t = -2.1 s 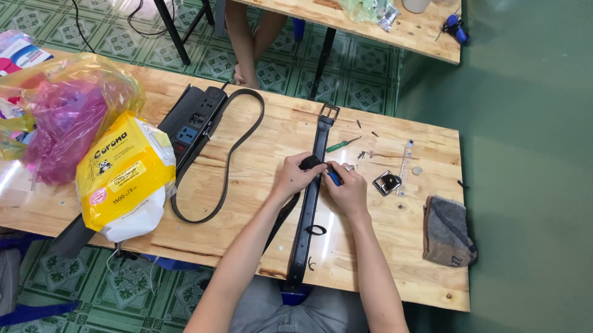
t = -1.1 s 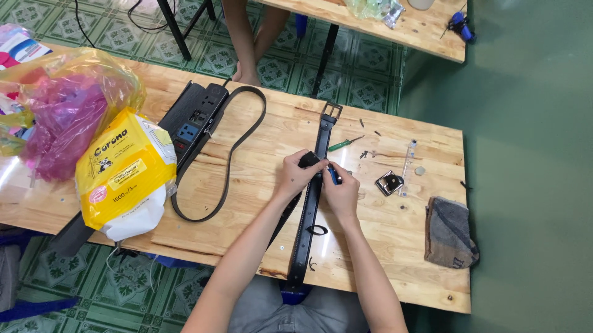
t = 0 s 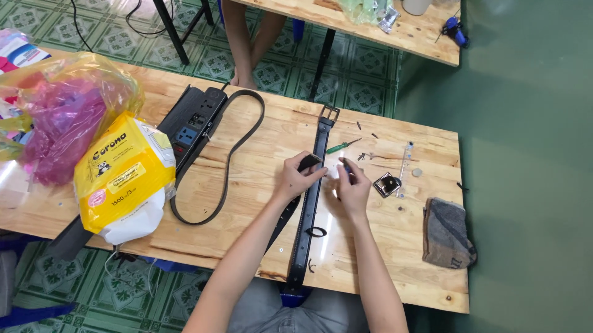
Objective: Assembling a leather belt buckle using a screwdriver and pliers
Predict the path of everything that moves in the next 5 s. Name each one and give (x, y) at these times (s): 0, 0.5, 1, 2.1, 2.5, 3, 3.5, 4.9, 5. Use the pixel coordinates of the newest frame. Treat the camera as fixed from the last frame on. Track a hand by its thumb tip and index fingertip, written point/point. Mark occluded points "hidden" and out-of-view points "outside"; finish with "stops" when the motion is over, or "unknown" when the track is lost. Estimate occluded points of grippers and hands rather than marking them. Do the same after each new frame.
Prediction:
blue-handled pliers: (350, 173) (333, 177) (337, 176) (336, 177) (336, 177) (336, 180) (337, 180) (336, 175) (339, 175)
left hand: (327, 170)/(319, 164) (319, 159)/(322, 159) (323, 158)/(325, 152) (322, 161)/(322, 158) (322, 162)/(321, 160) (321, 165)/(322, 160) (322, 167)/(323, 162) (330, 166)/(312, 168) (329, 167)/(310, 170)
right hand: (339, 167)/(341, 158) (321, 174)/(327, 163) (324, 173)/(329, 163) (324, 175)/(328, 163) (323, 176)/(328, 163) (323, 179)/(327, 167) (323, 180)/(325, 170) (328, 173)/(335, 164) (328, 170)/(337, 163)

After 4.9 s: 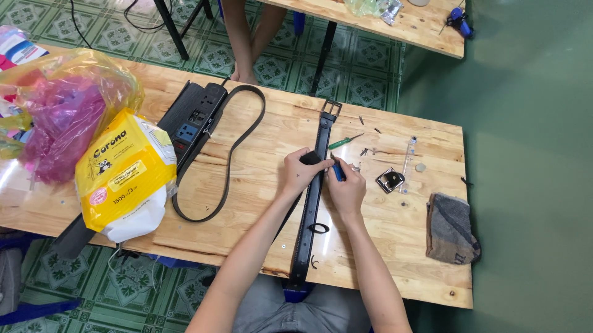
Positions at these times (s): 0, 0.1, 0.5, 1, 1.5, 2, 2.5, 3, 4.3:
blue-handled pliers: (338, 170) (341, 170) (345, 170) (337, 173) (338, 172) (339, 173) (353, 165) (338, 173) (339, 174)
left hand: (332, 161)/(314, 164) (332, 163)/(312, 166) (326, 160)/(313, 159) (323, 153)/(325, 152) (323, 154)/(324, 149) (323, 156)/(325, 150) (323, 155)/(324, 152) (321, 154)/(323, 149) (324, 158)/(325, 155)
right hand: (330, 168)/(337, 159) (330, 166)/(339, 158) (330, 167)/(339, 156) (326, 169)/(332, 157) (325, 170)/(329, 158) (326, 171)/(329, 161) (345, 162)/(345, 155) (326, 171)/(332, 157) (327, 172)/(330, 160)

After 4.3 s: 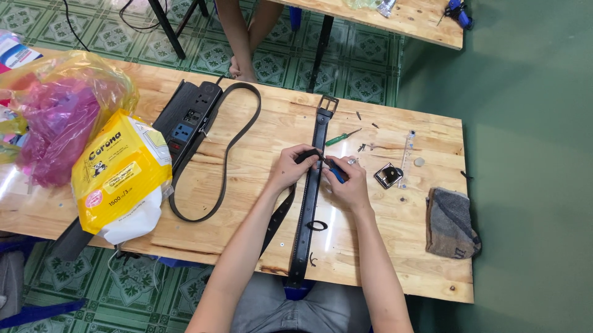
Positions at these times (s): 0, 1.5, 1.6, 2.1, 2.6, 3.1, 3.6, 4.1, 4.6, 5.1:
blue-handled pliers: (336, 171) (340, 163) (351, 161) (335, 169) (337, 169) (337, 168) (339, 168) (354, 164) (340, 167) (351, 169)
left hand: (320, 155)/(322, 152) (328, 161)/(310, 163) (324, 159)/(307, 162) (313, 149)/(316, 153) (318, 151)/(320, 152) (319, 153)/(322, 153) (318, 154)/(321, 156) (317, 154)/(318, 154) (318, 153)/(319, 156) (325, 159)/(325, 163)
right hand: (324, 169)/(326, 157) (327, 160)/(332, 153) (342, 156)/(348, 151) (321, 167)/(327, 153) (323, 166)/(329, 153) (323, 165)/(328, 154) (325, 165)/(328, 157) (339, 160)/(348, 152) (331, 168)/(343, 156) (332, 161)/(333, 163)

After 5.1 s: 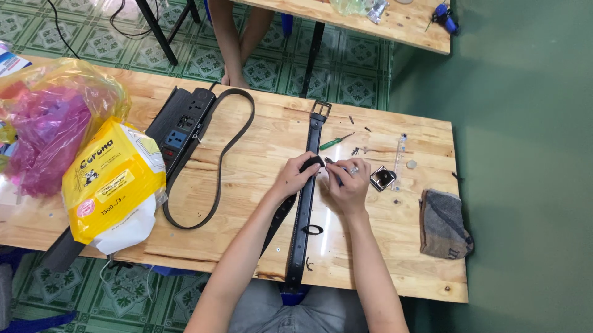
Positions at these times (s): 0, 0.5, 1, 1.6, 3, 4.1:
left hand: (319, 163)/(320, 168) (320, 166)/(319, 170) (316, 162)/(317, 165) (315, 159)/(314, 159) (316, 161)/(310, 154) (322, 171)/(320, 161)
right hand: (327, 166)/(327, 167) (325, 170)/(326, 173) (326, 167)/(328, 169) (321, 168)/(322, 169) (326, 169)/(323, 163) (336, 162)/(337, 159)

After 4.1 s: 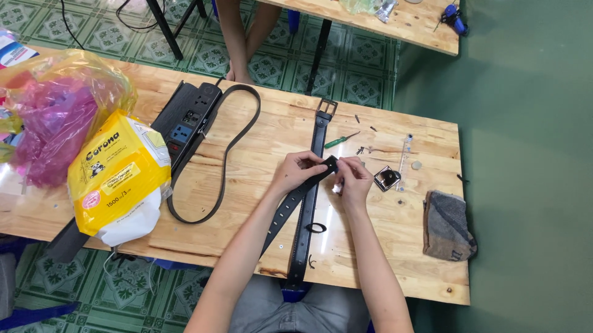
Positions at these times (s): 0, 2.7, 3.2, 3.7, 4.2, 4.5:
black leather keeper loop: (316, 228) (316, 228) (325, 210) (333, 161) (336, 158) (332, 162)
left hand: (326, 169)/(324, 160) (309, 145)/(310, 145) (316, 147)/(317, 145) (314, 154)/(314, 157) (324, 169)/(320, 163) (326, 170)/(322, 169)
right hand: (341, 161)/(341, 158) outside/(340, 313) (319, 217)/(322, 207) (328, 164)/(334, 157) (339, 164)/(339, 156) (335, 168)/(335, 154)

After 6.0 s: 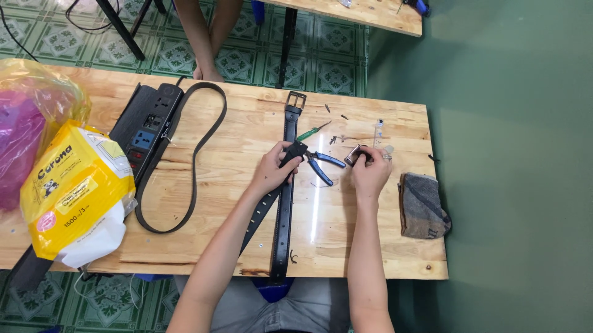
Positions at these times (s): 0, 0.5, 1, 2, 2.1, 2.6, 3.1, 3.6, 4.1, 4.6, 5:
black leather keeper loop: (296, 150) (294, 149) (296, 154) (287, 177) (286, 177) (287, 179) (288, 180) (286, 181) hidden hidden hidden
metal buckle with black leather tab: (357, 156) (352, 138) (323, 147) (318, 148) (318, 148) (309, 152) (311, 148) (313, 159) (313, 144) stops
right hand: (362, 157)/(361, 151) (361, 146)/(359, 141) (324, 153)/(321, 152) (315, 157)/(311, 160) (315, 158)/(311, 160) (305, 162)/(307, 161) (307, 163)/(308, 163) (315, 162)/(322, 147) (319, 156)/(316, 148) (308, 157)/(315, 148) (315, 157)/(313, 150)

